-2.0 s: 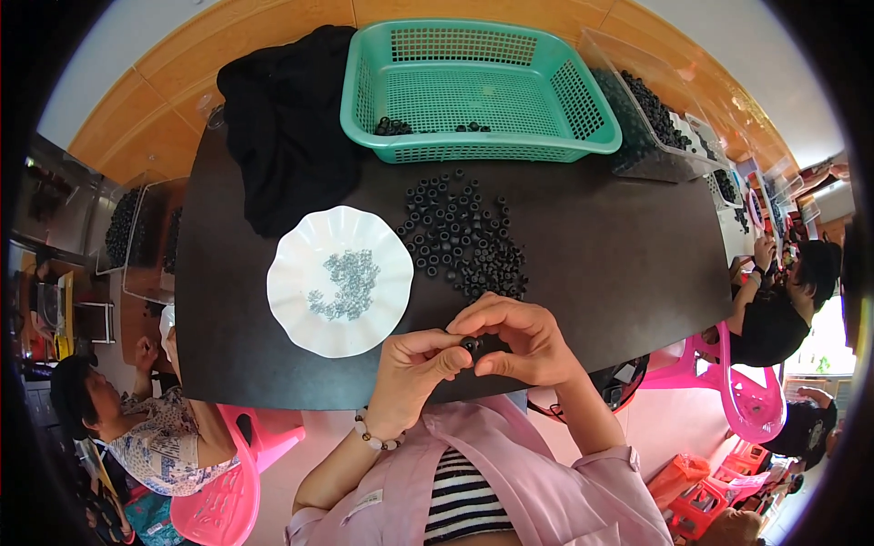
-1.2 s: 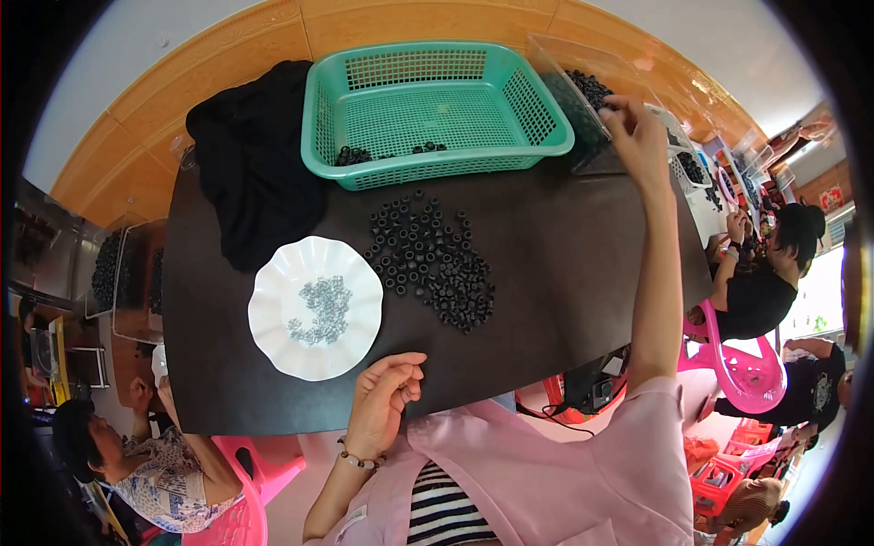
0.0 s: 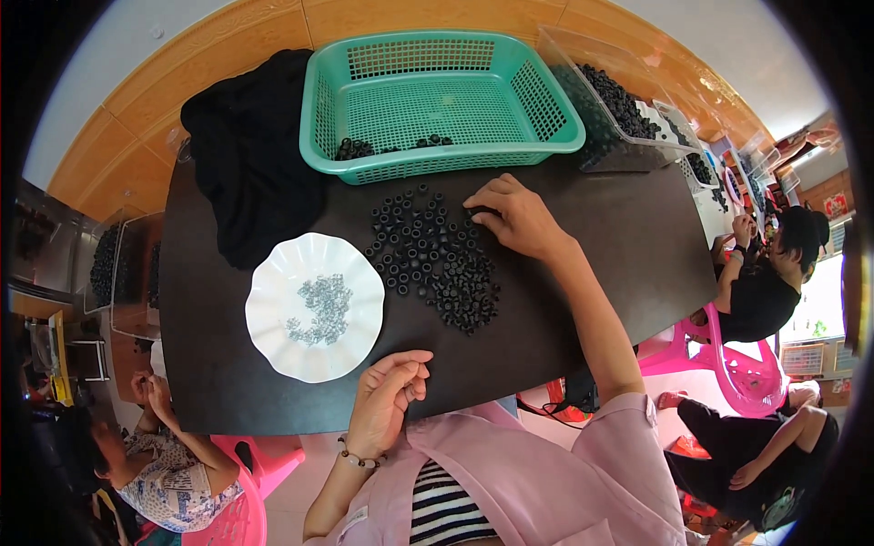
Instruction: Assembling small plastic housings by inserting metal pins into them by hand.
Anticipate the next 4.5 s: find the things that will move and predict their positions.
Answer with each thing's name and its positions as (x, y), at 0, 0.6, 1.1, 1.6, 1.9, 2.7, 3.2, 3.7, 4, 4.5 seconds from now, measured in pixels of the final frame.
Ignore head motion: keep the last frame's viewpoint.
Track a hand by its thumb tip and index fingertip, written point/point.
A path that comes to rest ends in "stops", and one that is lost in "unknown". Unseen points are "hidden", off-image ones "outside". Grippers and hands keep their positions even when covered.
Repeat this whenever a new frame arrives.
black plastic housing: (472, 212) (449, 357) (445, 375) (432, 366) (427, 364) (438, 355) (408, 374) (389, 384) (386, 382) (361, 373)
left hand: (411, 366)/(426, 356) (430, 354)/(449, 348) (427, 371)/(444, 374) (423, 369)/(442, 359) (418, 368)/(439, 358) (422, 356)/(444, 350) (394, 373)/(415, 361) (376, 382)/(396, 371) (370, 382)/(392, 372) (346, 381)/(367, 364)
right hand: (483, 219)/(472, 205) (465, 363)/(453, 346) (458, 381)/(451, 363) (507, 273)/(503, 260) (503, 266)/(501, 255) (482, 312)/(474, 306) (403, 308)/(397, 306) (332, 319)/(321, 312) (328, 316)/(324, 311) (366, 350)/(355, 347)

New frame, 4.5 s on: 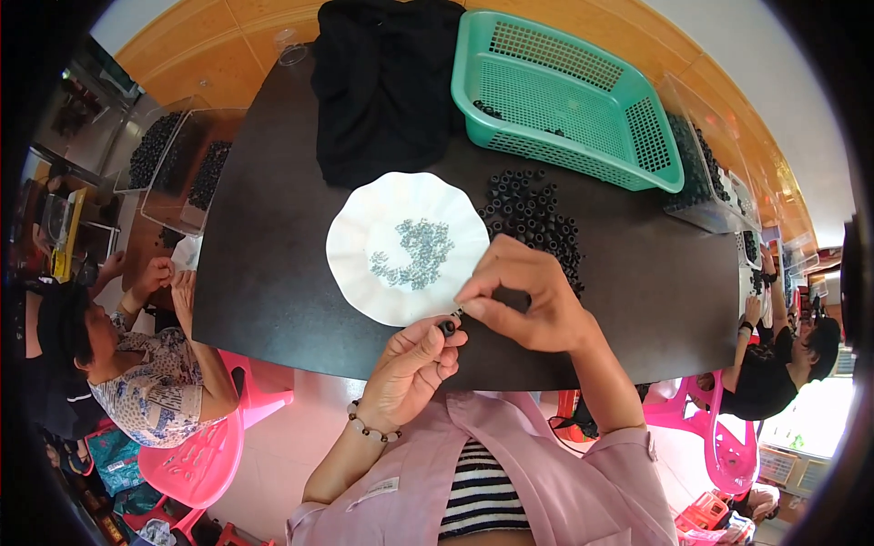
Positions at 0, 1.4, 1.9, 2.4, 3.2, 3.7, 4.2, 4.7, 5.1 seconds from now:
black plastic housing: (448, 328) (493, 329) (505, 331) (516, 333) (516, 336) (507, 336) (513, 335) (511, 333) (516, 339)
small black plastic insert: hidden (551, 322) (558, 327) (555, 323) (530, 340) (547, 327) (543, 327) (544, 333) (531, 343)
small metal pin: (459, 313) (493, 329) (505, 331) (517, 334) (518, 336) (508, 336) (514, 334) (512, 333) hidden
left hand: (432, 331)/(454, 320) (483, 332)/(498, 319) unknown
right hand: (476, 304)/(469, 298) (563, 317)/(551, 312) (568, 329)/(555, 318) (565, 326)/(555, 314) (546, 341)/(536, 327) (556, 323)/(545, 318) (555, 325)/(544, 312) (549, 332)/(548, 319) (536, 343)/(538, 334)

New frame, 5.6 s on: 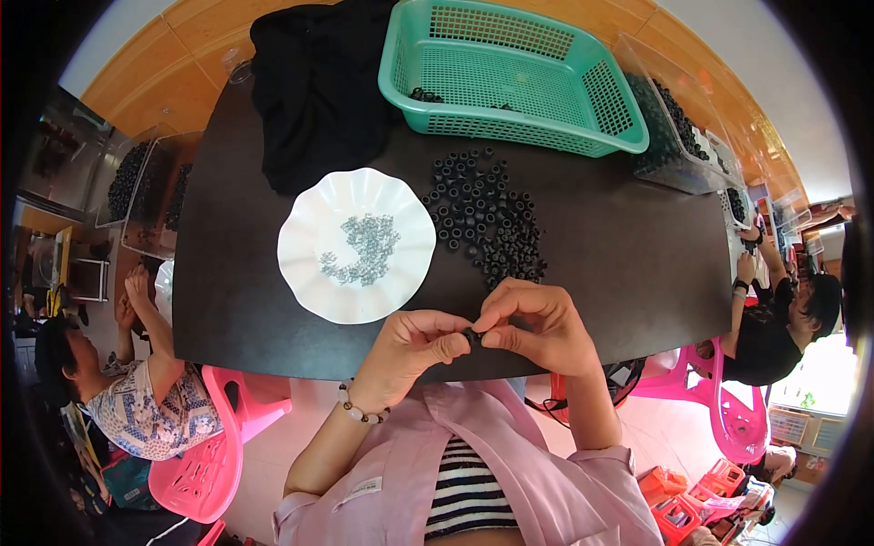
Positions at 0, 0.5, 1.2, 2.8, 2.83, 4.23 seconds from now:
left hand: (460, 339)/(469, 323) (461, 330)/(471, 329) (466, 345)/(474, 341) (454, 337)/(465, 347) (455, 338)/(466, 347) (463, 351)/(474, 357)
right hand: (487, 338)/(480, 321) (483, 349)/(469, 320) (481, 371)/(456, 331) (469, 357)/(469, 319) (470, 354)/(469, 311) (472, 361)/(455, 339)

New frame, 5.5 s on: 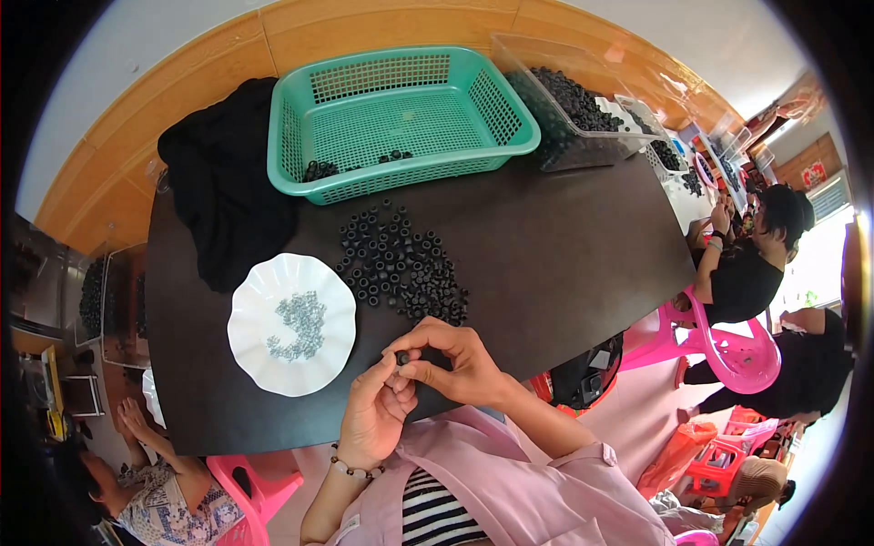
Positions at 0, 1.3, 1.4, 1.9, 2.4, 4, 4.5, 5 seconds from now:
black plastic housing: hidden hidden hidden hidden (397, 332) (358, 381) (359, 384) (349, 379)
left hand: (383, 356)/(410, 354) (375, 367)/(397, 363) (374, 367)/(396, 363) (377, 368)/(399, 362) (369, 359)/(397, 352) (344, 385)/(365, 382) (345, 387)/(367, 385) (337, 384)/(359, 377)
right hand: (405, 371)/(395, 350) (436, 264)/(431, 252) (427, 274)/(419, 263) (409, 294)/(400, 280) (410, 333)/(402, 319) (294, 311)/(293, 302) (290, 303)/(291, 295) (329, 318)/(324, 315)

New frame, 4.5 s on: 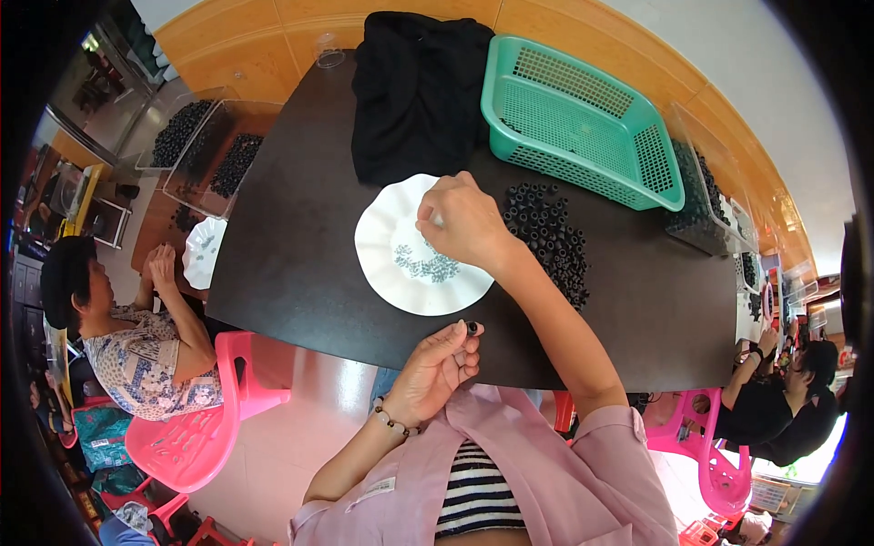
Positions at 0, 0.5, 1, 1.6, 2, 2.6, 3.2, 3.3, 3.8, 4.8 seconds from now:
black plastic housing: (472, 328) (474, 318) (507, 323) (496, 325) (504, 329) (501, 326) (506, 327) (507, 328) (514, 338) (514, 353)
small metal pin: hidden (483, 249) (509, 318) (496, 325) (504, 329) (501, 326) (506, 327) (507, 328) (515, 338) hidden
small black plastic insert: hidden hidden hidden hidden hidden (583, 293) (592, 299) (575, 308) (541, 341) (524, 353)
left hand: (459, 324)/(478, 332) (462, 316)/(482, 320) (493, 320)/(506, 327) (490, 327)/(503, 326) (494, 324)/(509, 329) (492, 323)/(504, 328) (495, 323)/(508, 329) (497, 325)/(511, 328) (502, 333)/(515, 339) (510, 354)/(514, 353)
right hand: (433, 224)/(436, 219) (494, 253)/(486, 249) (522, 319)/(517, 310) (587, 295)/(579, 288) (606, 305)/(606, 294) (592, 299)/(590, 288) (598, 304)/(597, 297) (582, 312)/(581, 303) (541, 350)/(544, 329) (522, 369)/(520, 342)

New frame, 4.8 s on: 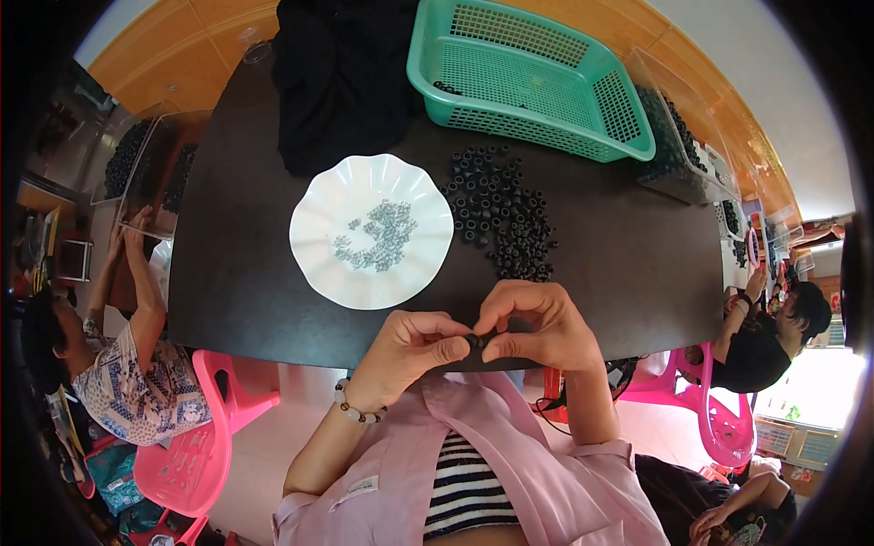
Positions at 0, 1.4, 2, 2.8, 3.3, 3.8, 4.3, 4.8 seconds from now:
black plastic housing: hidden hidden hidden hidden hidden hidden (472, 296) (452, 320)
left hand: (468, 344)/(474, 340) (473, 348)/(476, 347) (431, 312)/(453, 323) (423, 312)/(440, 323) (423, 309)/(444, 319) (424, 308)/(447, 319) (439, 295)/(473, 298) (433, 314)/(461, 311)
right hand: (482, 360)/(477, 330) (475, 361)/(463, 333) (694, 134)/(701, 132) (570, 190)/(569, 182) (519, 190)/(516, 181) (510, 192)/(510, 182) (485, 299)/(483, 275) (464, 327)/(455, 292)

